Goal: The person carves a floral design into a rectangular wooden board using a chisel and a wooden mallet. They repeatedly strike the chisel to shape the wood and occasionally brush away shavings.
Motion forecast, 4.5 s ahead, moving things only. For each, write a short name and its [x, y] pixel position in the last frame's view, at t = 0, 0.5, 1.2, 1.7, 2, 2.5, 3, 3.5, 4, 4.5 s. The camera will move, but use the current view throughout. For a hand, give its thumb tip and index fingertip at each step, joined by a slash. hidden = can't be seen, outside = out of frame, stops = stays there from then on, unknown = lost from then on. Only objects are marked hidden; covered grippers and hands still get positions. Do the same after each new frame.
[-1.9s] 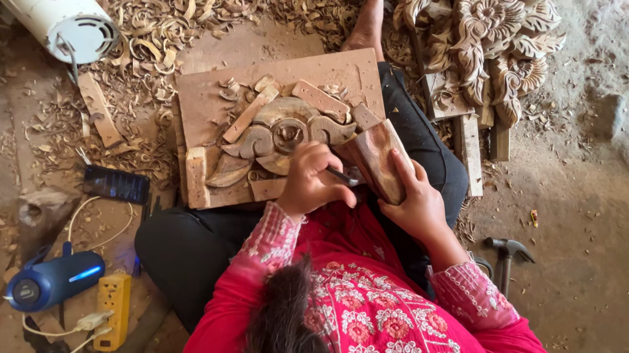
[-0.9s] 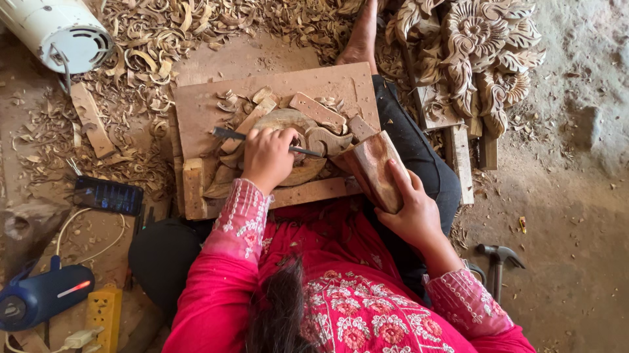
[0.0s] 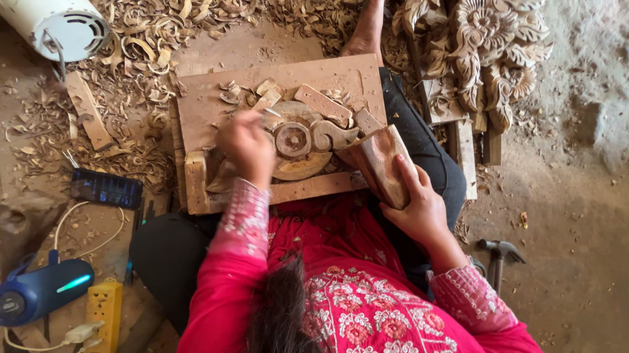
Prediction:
wooden mallet: [384, 166] [384, 167] [385, 167] [384, 164] [364, 101] [356, 97] [221, 74] [232, 70] [195, 33] [222, 77]
wide-tipped steel chisel: [246, 127] [206, 150] [220, 141] [234, 132] [229, 136] [236, 132] [248, 131] [255, 130] [246, 128] [259, 140]
left hand: [258, 111]/[258, 111] [240, 122]/[240, 124] [233, 136]/[227, 137] [249, 129]/[243, 129] [247, 130]/[243, 131] [251, 128]/[245, 128] [257, 125]/[251, 125] [262, 126]/[255, 127] [264, 130]/[259, 129] [272, 134]/[266, 133]
right hand: [382, 208]/[401, 156] [383, 209]/[402, 156] [384, 209]/[405, 157] [381, 205]/[404, 148] [371, 164]/[421, 93] [360, 161]/[410, 78] [262, 96]/[192, 54] [257, 92]/[193, 66] [213, 63]/outside [264, 96]/[188, 90]

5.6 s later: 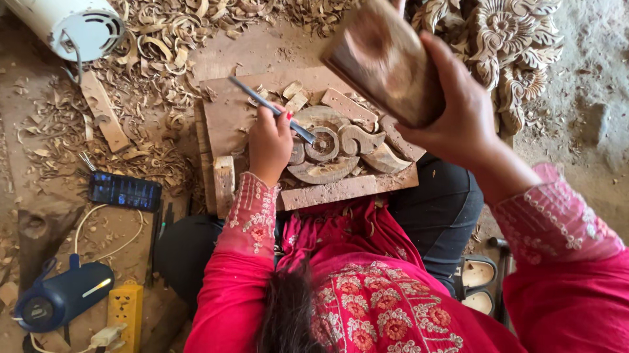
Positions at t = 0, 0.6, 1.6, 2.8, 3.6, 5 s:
wooden mallet: [385, 67] [307, 22] hidden [457, 40] [450, 61] [491, 120]
wide-tipped steel chisel: [272, 110] hidden [314, 77] [348, 82] [338, 108] [382, 133]
left hand: [287, 113]/[284, 112] [307, 138]/[304, 137] [319, 103]/[315, 98] [340, 113]/[336, 103] [329, 127]/[330, 120] [397, 126]/[382, 139]
right hand: [399, 123]/[427, 36] [333, 63]/outside unknown

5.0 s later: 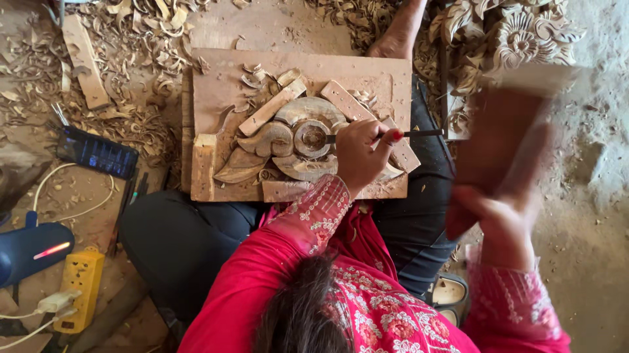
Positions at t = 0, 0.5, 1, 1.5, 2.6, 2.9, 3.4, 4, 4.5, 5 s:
wooden mallet: [499, 142] [530, 139] [460, 154] [492, 193] [436, 209] [425, 209] [416, 206] [308, 276] [335, 230] [387, 205]
wide-tipped steel chisel: [385, 135] [381, 132] [380, 130] [367, 176] [350, 167] [339, 175] [321, 191] [303, 190] [257, 110] outside
left hand: [402, 132]/[383, 141] [402, 129]/[382, 137] [385, 127]/[369, 137] [387, 193]/[371, 187] [362, 153]/[355, 171] [349, 124]/[353, 145] [344, 193]/[319, 200] [318, 177]/[305, 190] [246, 86]/[250, 119] outside/[9, 202]
right hand: [469, 193]/[540, 130] [471, 180]/[527, 116] [455, 193]/[506, 122] [469, 225]/[530, 166] [412, 253]/[476, 203] [404, 254]/[463, 206] [399, 254]/[456, 208] [340, 304]/[313, 287] [360, 272]/[352, 234] [377, 240]/[411, 192]

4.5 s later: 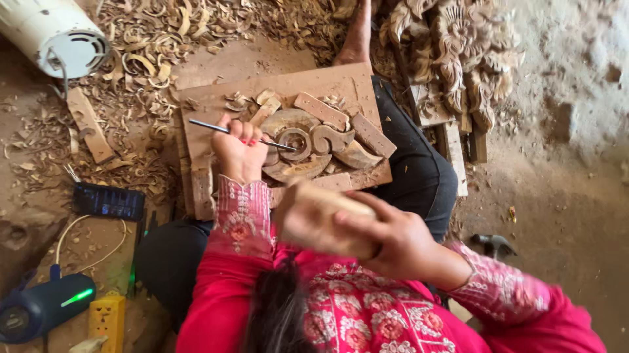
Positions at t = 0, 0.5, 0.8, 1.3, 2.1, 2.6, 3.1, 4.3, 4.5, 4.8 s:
wooden mallet: [324, 222] [375, 200] [387, 207] [389, 202] [382, 155] [374, 165] [372, 164] [386, 88] [400, 96] [411, 85]
wide-tipped steel chisel: [242, 135] [6, 236] [121, 280] hidden hidden hidden hidden hidden hidden hidden
narrow steel chisel: hidden hidden hidden hidden hidden [238, 136] [272, 136] [285, 151] [285, 126] [287, 119]
left hand: [229, 116]/[237, 144] [9, 248]/[31, 247] [114, 274]/[113, 261] [151, 272]/[152, 271] [121, 269]/[120, 268] [261, 136]/[257, 132] [292, 133]/[284, 131] [305, 149]/[304, 148] [292, 127]/[289, 126] [300, 130]/[295, 126]
right hand: [356, 259]/[338, 220] [374, 236]/[394, 183] [377, 243]/[397, 184] [380, 238]/[398, 177] [387, 196]/[411, 142] [377, 205]/[397, 147] [381, 201]/[396, 148] [397, 131]/[424, 72] [404, 141]/[438, 81] [410, 139]/[458, 73]

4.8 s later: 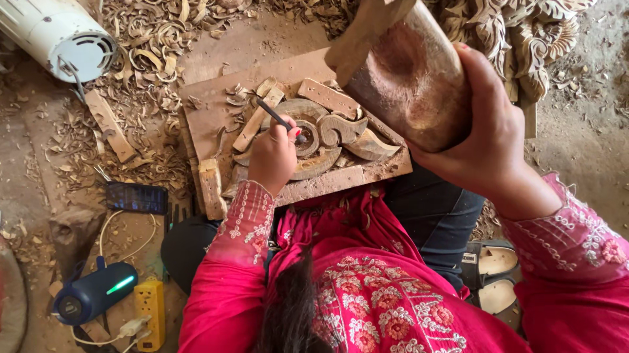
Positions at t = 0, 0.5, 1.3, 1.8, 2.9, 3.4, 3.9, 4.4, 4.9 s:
wooden mallet: [405, 76] [337, 78] [403, 77] [360, 90] [472, 107] [305, 137] [393, 108] [436, 103] [327, 117]
narrow steel chisel: [279, 119] [283, 122] [290, 127] hidden [273, 141] [262, 133] [252, 126] [287, 128] [272, 77]
left hand: [295, 129]/[288, 126] [303, 129]/[294, 128] [294, 137]/[295, 131] [290, 137]/[293, 133] [288, 140]/[286, 137] [292, 119]/[284, 113] [269, 127]/[266, 126] [288, 127]/[288, 127] [287, 105]/[283, 100]
right hand: [412, 140]/[464, 59] [350, 106]/[312, 62] [413, 143]/[479, 60] [384, 132]/[401, 72] [438, 176]/[541, 71] [362, 182]/[322, 103] [401, 175]/[431, 82] [415, 191]/[461, 74] [367, 193]/[354, 99]

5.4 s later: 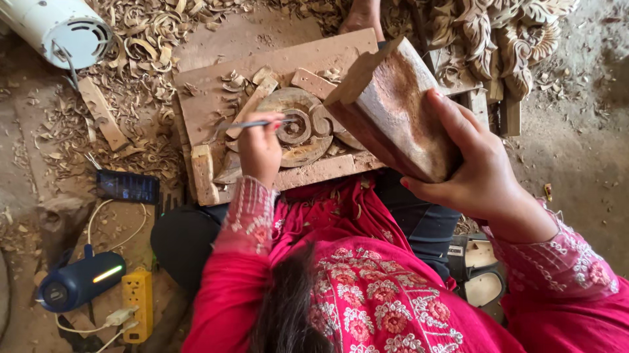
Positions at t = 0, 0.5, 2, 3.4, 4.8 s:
wooden mallet: [395, 113] [363, 94] [388, 98] [419, 125] [384, 168]
narrow steel chisel: [258, 124] hidden [213, 91] [284, 121] [72, 246]
left hand: [274, 122]/[272, 121] [295, 108]/[296, 108] [232, 82]/[235, 84] [302, 127]/[294, 124] [92, 250]/[102, 251]
right hand: [413, 185]/[437, 100] [359, 159]/[332, 69] [394, 163]/[426, 68] [417, 178]/[458, 99] [375, 206]/[408, 150]

